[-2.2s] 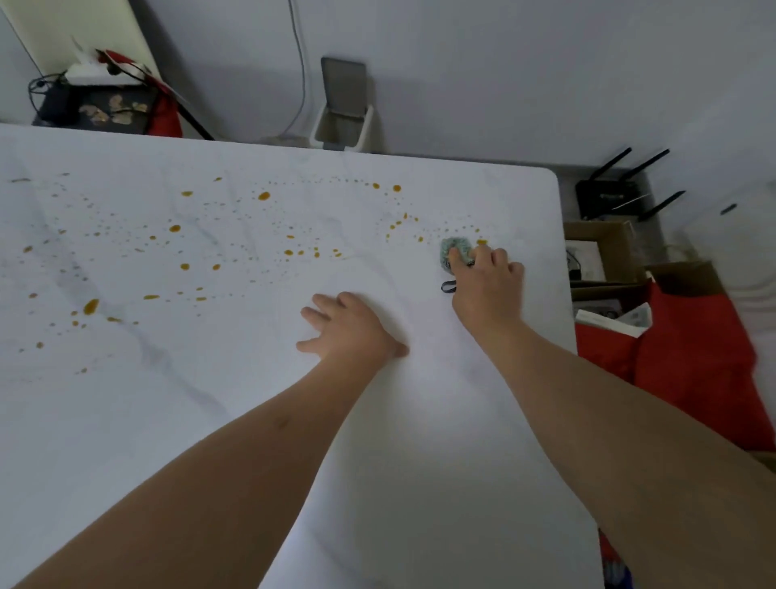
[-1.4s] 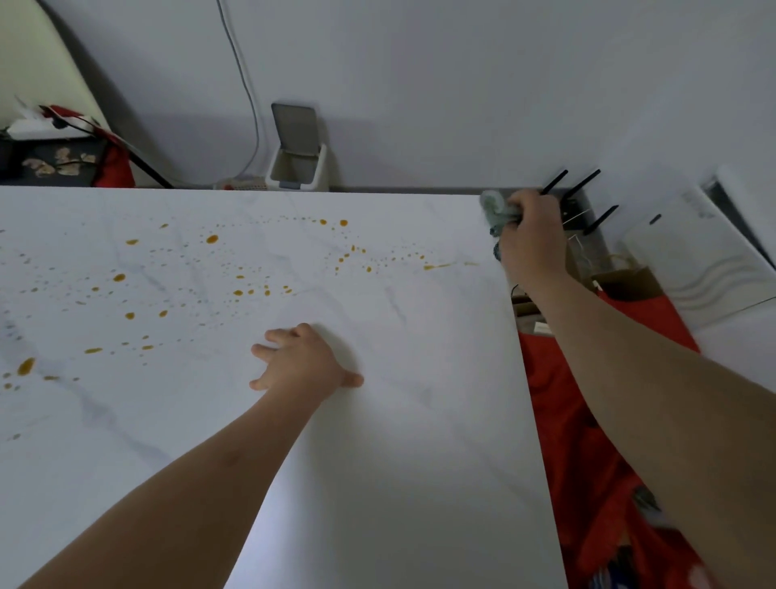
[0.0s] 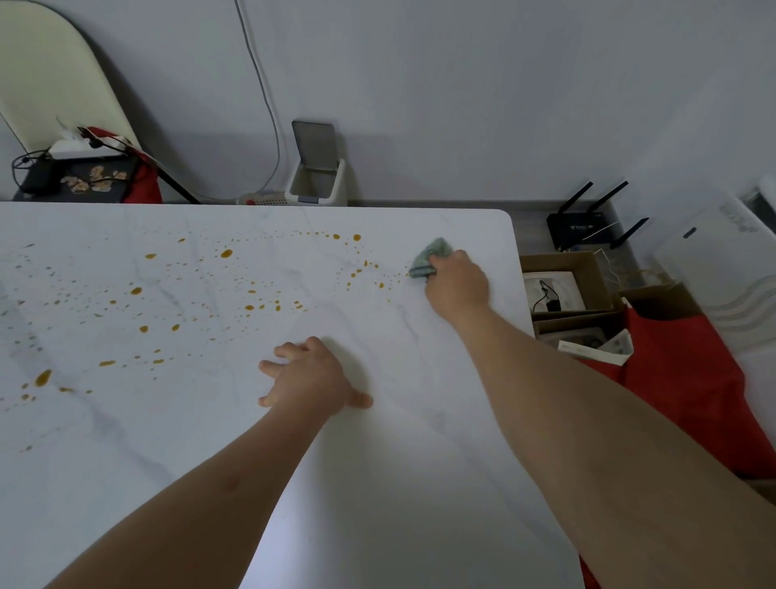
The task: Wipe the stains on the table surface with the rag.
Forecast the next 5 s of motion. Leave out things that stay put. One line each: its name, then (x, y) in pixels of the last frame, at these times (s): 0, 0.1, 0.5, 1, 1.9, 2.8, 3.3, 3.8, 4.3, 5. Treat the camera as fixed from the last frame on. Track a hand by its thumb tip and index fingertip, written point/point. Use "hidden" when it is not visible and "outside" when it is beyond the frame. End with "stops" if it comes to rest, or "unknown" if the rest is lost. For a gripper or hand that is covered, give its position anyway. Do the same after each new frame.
green rag with hanging loop: (429, 259) (397, 265) (358, 310) (394, 219) (320, 347) (331, 315) (312, 326) (379, 295) (226, 310) (241, 247)
left hand: (374, 403)/(303, 350) (374, 404)/(303, 348) (371, 397)/(305, 356) (317, 373)/(281, 363) (311, 372)/(284, 364) (317, 375)/(279, 365) (270, 399)/(234, 388) (194, 438)/(154, 424) (192, 433)/(152, 419) (189, 433)/(149, 420)
right hand: (435, 277)/(432, 257) (405, 283)/(397, 264) (382, 312)/(356, 306) (388, 225)/(387, 215) (339, 351)/(329, 343) (342, 338)/(329, 323) (310, 359)/(309, 327) (385, 320)/(391, 291) (241, 336)/(236, 307) (241, 255)/(245, 249)

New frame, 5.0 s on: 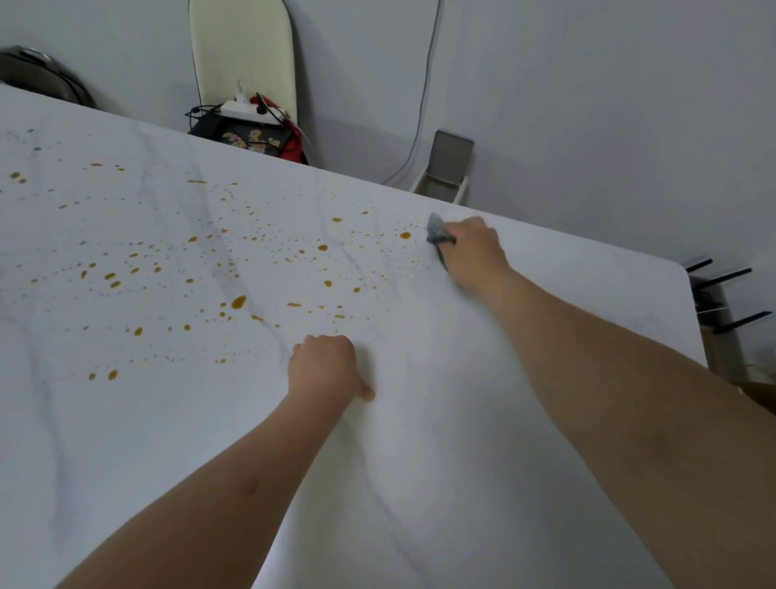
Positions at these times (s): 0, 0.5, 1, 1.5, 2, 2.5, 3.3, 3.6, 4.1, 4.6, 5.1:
green rag with hanging loop: (439, 233) (368, 310) (412, 295) (338, 291) (340, 307) (310, 310) (292, 306) (265, 300) (81, 360) (276, 324) (276, 312)
left hand: (372, 391)/(341, 367) (371, 390)/(340, 365) (371, 391)/(325, 357) (285, 413)/(225, 403) (282, 415)/(233, 392) (253, 402)/(191, 408) (170, 447)/(130, 429) (169, 450)/(121, 434) (65, 434)/(57, 447) (167, 435)/(132, 413) (174, 449)/(139, 417)
right hand: (441, 240)/(438, 235) (375, 304)/(377, 291) (392, 310)/(392, 282) (336, 275)/(335, 261) (323, 319)/(315, 290) (307, 292)/(310, 276) (282, 321)/(268, 299) (275, 301)/(262, 285) (64, 360)/(61, 346) (271, 344)/(251, 315) (289, 302)/(268, 294)

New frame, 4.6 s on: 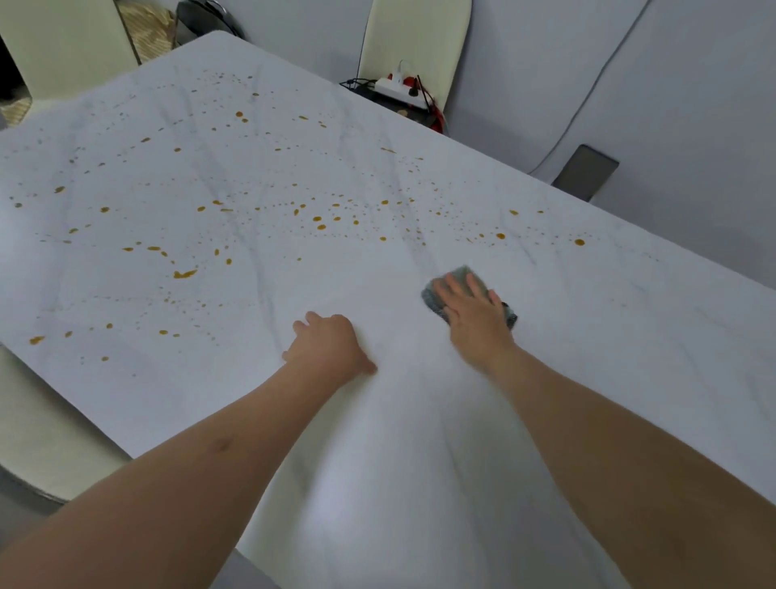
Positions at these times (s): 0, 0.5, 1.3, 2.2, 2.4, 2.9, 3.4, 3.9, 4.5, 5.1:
green rag with hanging loop: (461, 296) (477, 285) (464, 284) (635, 290) (686, 289) (674, 247) (554, 243) (604, 223) (483, 222) (591, 244)
left hand: (371, 367)/(339, 340) (370, 381)/(338, 346) (372, 379)/(340, 348) (563, 324)/(527, 298) (596, 313)/(557, 290) (591, 314)/(571, 288) (588, 304)/(559, 287) (503, 313)/(478, 287) (496, 310)/(471, 285) (496, 315)/(466, 287)
right hand: (452, 313)/(438, 282) (492, 279)/(476, 267) (430, 291)/(443, 266) (617, 302)/(616, 276) (664, 297)/(666, 275) (652, 251)/(658, 233) (567, 263)/(534, 253) (617, 228)/(604, 211) (501, 227)/(473, 218) (618, 234)/(595, 224)

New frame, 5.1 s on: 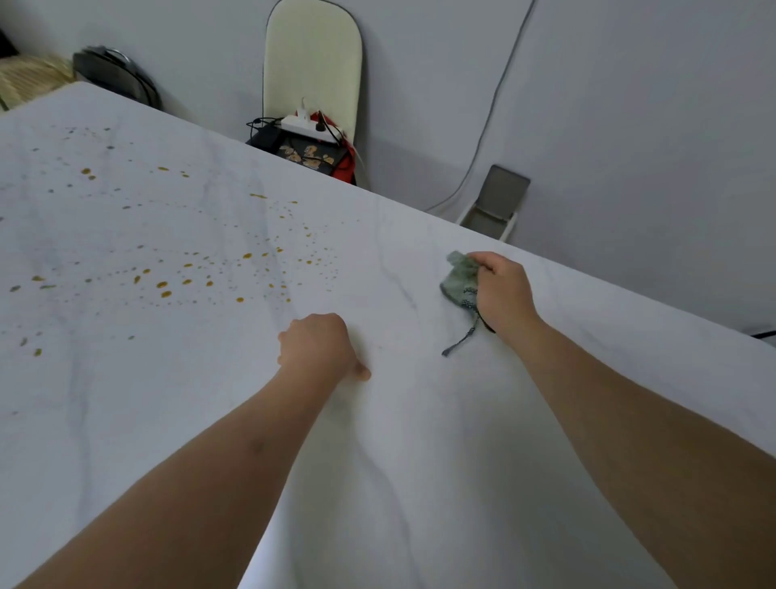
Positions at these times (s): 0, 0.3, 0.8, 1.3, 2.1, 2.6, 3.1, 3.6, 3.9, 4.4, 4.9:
green rag with hanging loop: (462, 284) (466, 323) (390, 349) (292, 355) (251, 349) (521, 349) (606, 366) (612, 439) (597, 479) (294, 578) (467, 546)
left hand: (366, 378)/(332, 347) (368, 379)/(334, 350) (265, 369)/(276, 355) (284, 409)/(280, 384) (229, 410)/(251, 372) (408, 424)/(403, 357) (468, 459)/(458, 379) (447, 482)/(444, 403) (347, 508)/(379, 448) outside/(260, 580) outside
right hand: (486, 272)/(464, 262) (441, 333)/(437, 315) (404, 333)/(386, 317) (293, 390)/(286, 363) (250, 398)/(252, 369) (522, 390)/(523, 342) (598, 404)/(602, 358) (617, 493)/(610, 440) (582, 529)/(596, 467) outside/(292, 568) outside/(472, 529)

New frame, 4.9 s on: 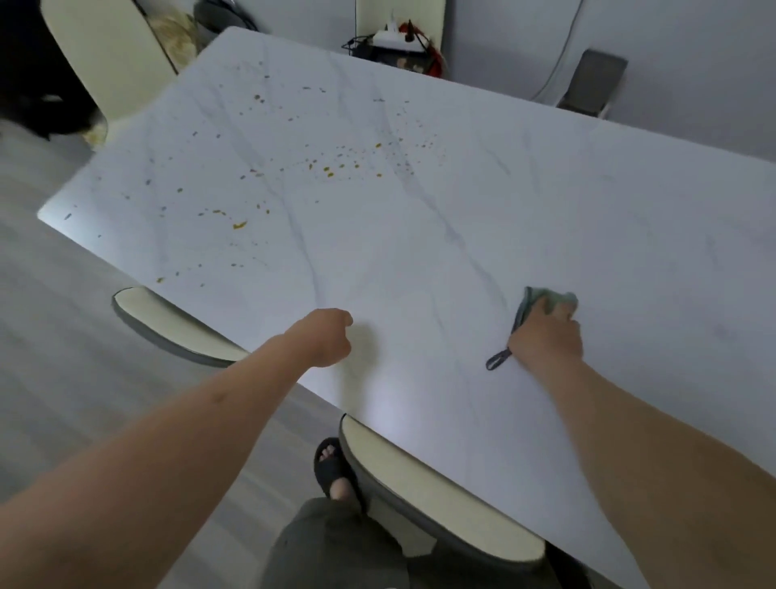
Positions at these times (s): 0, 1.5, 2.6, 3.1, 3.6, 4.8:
green rag with hanging loop: (544, 306) (229, 255) (281, 219) (244, 242) (247, 259) (276, 199)
left hand: (336, 343)/(348, 329) (157, 298)/(162, 297) (131, 277)/(134, 274) (154, 275)/(154, 274) (179, 285)/(179, 279) (213, 286)/(197, 276)
right hand: (525, 336)/(548, 300) (236, 278)/(230, 251) (282, 238)/(288, 231) (247, 259)/(245, 234) (243, 288)/(237, 273) (275, 221)/(271, 201)

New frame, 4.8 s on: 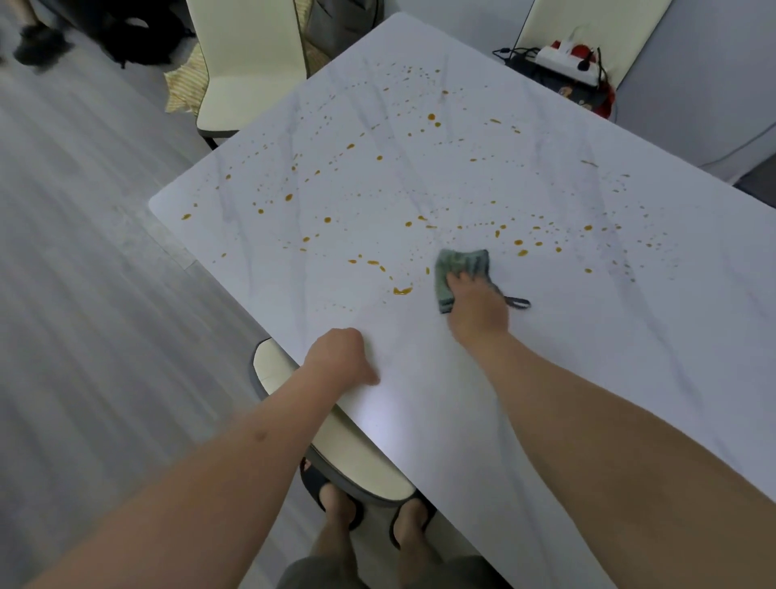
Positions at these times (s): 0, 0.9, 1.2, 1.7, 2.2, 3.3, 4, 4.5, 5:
green rag with hanging loop: (462, 274) (400, 275) (430, 259) (323, 288) (359, 256) (449, 302) (538, 319) (737, 338) (636, 249)
left hand: (374, 377)/(355, 357) (294, 331)/(284, 318) (290, 336)/(282, 323) (267, 324)/(269, 320) (255, 325)/(260, 323) (265, 321)/(262, 323) (422, 315)/(421, 313) (541, 313)/(510, 290) (542, 316)/(516, 294)
right hand: (456, 304)/(451, 273) (384, 305)/(367, 275) (437, 273)/(446, 256) (323, 318)/(307, 294) (368, 264)/(358, 259) (414, 294)/(451, 279) (509, 323)/(521, 296) (699, 331)/(723, 312) (615, 254)/(606, 235)

